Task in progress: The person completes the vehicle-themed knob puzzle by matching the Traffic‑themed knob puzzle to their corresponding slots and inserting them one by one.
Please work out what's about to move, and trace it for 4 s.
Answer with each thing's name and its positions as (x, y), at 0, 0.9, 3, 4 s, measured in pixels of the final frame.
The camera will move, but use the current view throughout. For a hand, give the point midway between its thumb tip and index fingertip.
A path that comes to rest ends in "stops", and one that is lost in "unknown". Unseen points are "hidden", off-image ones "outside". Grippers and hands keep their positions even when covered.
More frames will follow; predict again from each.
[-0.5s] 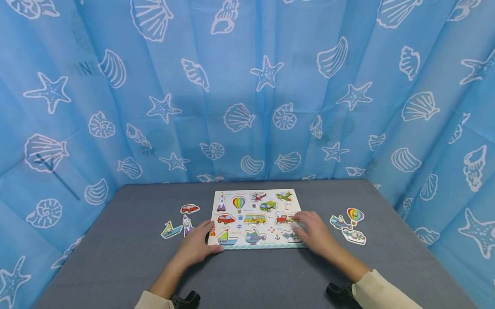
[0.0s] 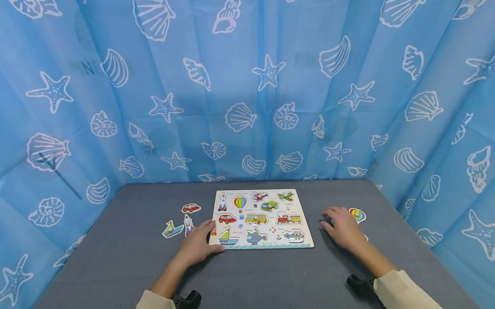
blue submarine puzzle piece: (340, 223) (339, 224) (281, 229) (256, 235)
right hand: (327, 219) (346, 224) (287, 226) (261, 233)

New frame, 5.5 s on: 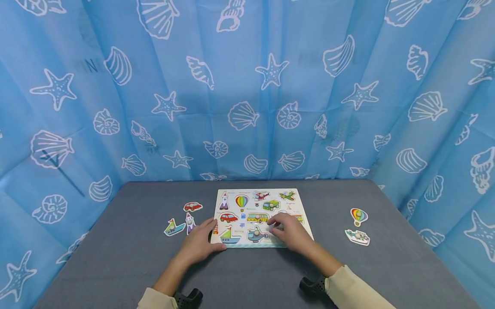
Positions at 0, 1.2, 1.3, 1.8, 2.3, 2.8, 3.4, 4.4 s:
rainbow hot-air balloon puzzle piece: (359, 215) (359, 215) (359, 215) (359, 215) (358, 214) (358, 214) (347, 209) (296, 199)
right hand: (274, 228) (339, 209) (343, 211) (358, 218) (362, 216) (363, 216) (351, 210) (300, 201)

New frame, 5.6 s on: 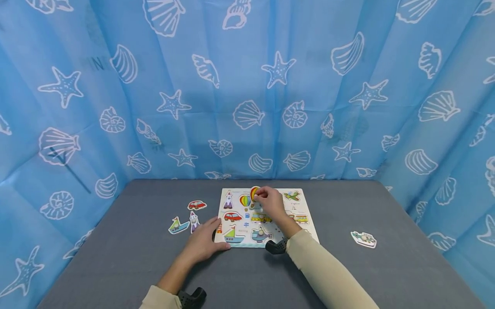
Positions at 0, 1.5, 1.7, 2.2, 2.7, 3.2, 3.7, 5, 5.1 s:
rainbow hot-air balloon puzzle piece: (256, 195) (246, 202) stops
right hand: (260, 196) (248, 205) (248, 206) (254, 208) (277, 216) (308, 218) (342, 227) (368, 240) (367, 240)

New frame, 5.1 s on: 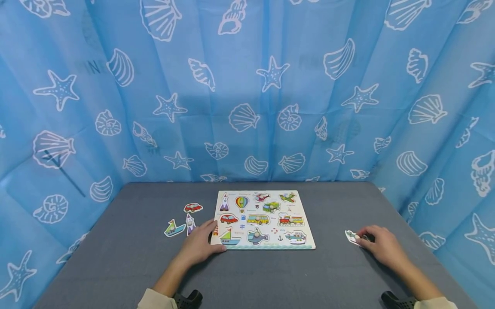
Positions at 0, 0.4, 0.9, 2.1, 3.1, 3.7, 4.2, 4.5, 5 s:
white ship puzzle piece: (357, 238) (344, 232) (326, 233) (296, 239) stops
right hand: (361, 239) (349, 234) (332, 235) (301, 240) (301, 227) (304, 210) stops

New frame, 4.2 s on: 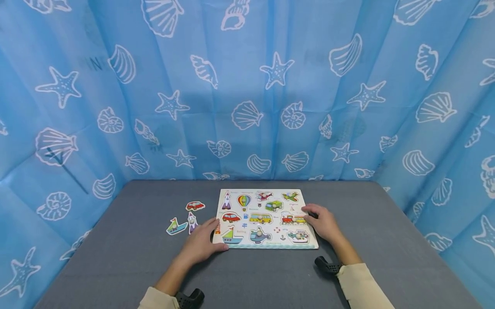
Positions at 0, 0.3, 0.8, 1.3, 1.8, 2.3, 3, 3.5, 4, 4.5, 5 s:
red car puzzle piece: (195, 206) (195, 206) (195, 206) (195, 206) (195, 206) (196, 205) (197, 206) (199, 203) (212, 204) (228, 215) (229, 216)
left hand: (229, 233) (229, 233) (229, 233) (223, 221) (208, 206) (200, 206) (200, 205) (202, 202) (217, 202) (231, 213) (233, 214)

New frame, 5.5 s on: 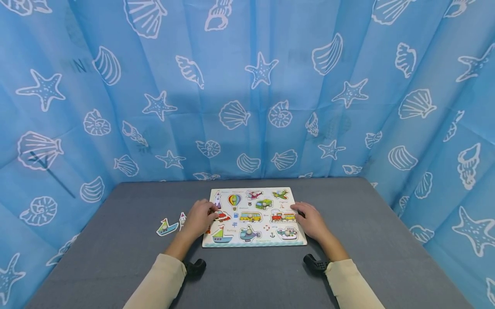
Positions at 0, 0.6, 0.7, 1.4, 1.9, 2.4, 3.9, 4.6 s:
left hand: (223, 214) (226, 215) (227, 215) (227, 216) (227, 216) (227, 216) (206, 216) (191, 221)

